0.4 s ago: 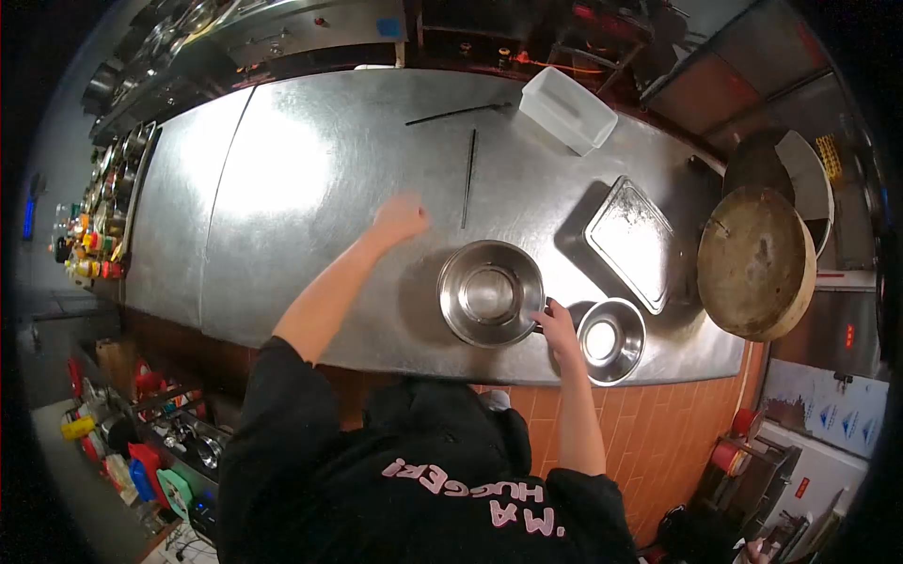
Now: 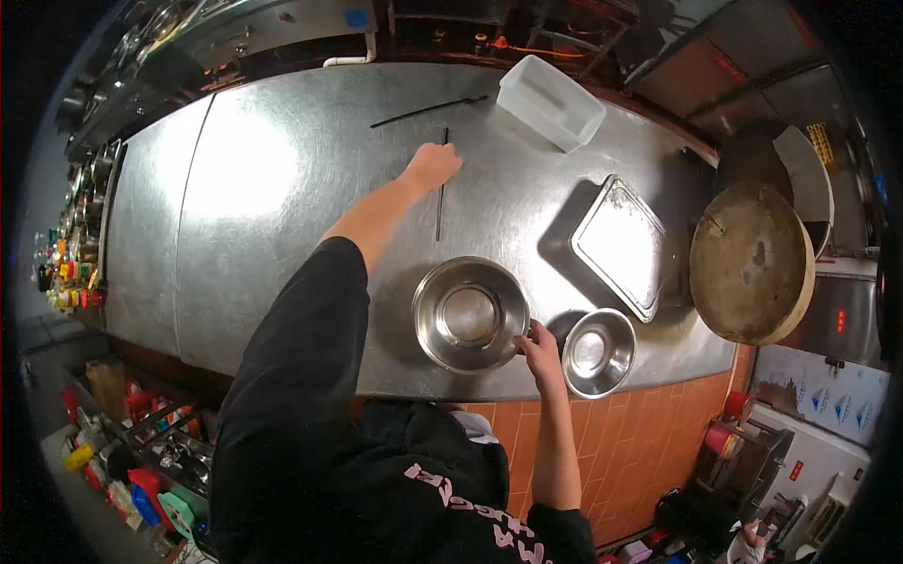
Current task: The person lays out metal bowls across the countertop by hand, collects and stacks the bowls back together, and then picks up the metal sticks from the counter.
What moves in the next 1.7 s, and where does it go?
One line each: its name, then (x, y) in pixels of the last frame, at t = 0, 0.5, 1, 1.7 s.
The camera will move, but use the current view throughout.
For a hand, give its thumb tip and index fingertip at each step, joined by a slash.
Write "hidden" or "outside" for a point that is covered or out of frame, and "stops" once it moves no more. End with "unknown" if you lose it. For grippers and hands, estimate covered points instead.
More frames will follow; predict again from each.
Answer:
thin dark metal stick: (442, 185) (430, 139) (393, 178) (418, 120)
left hand: (444, 169)/(444, 167) (400, 148)/(399, 145) (391, 181)/(395, 180) (429, 118)/(430, 111)

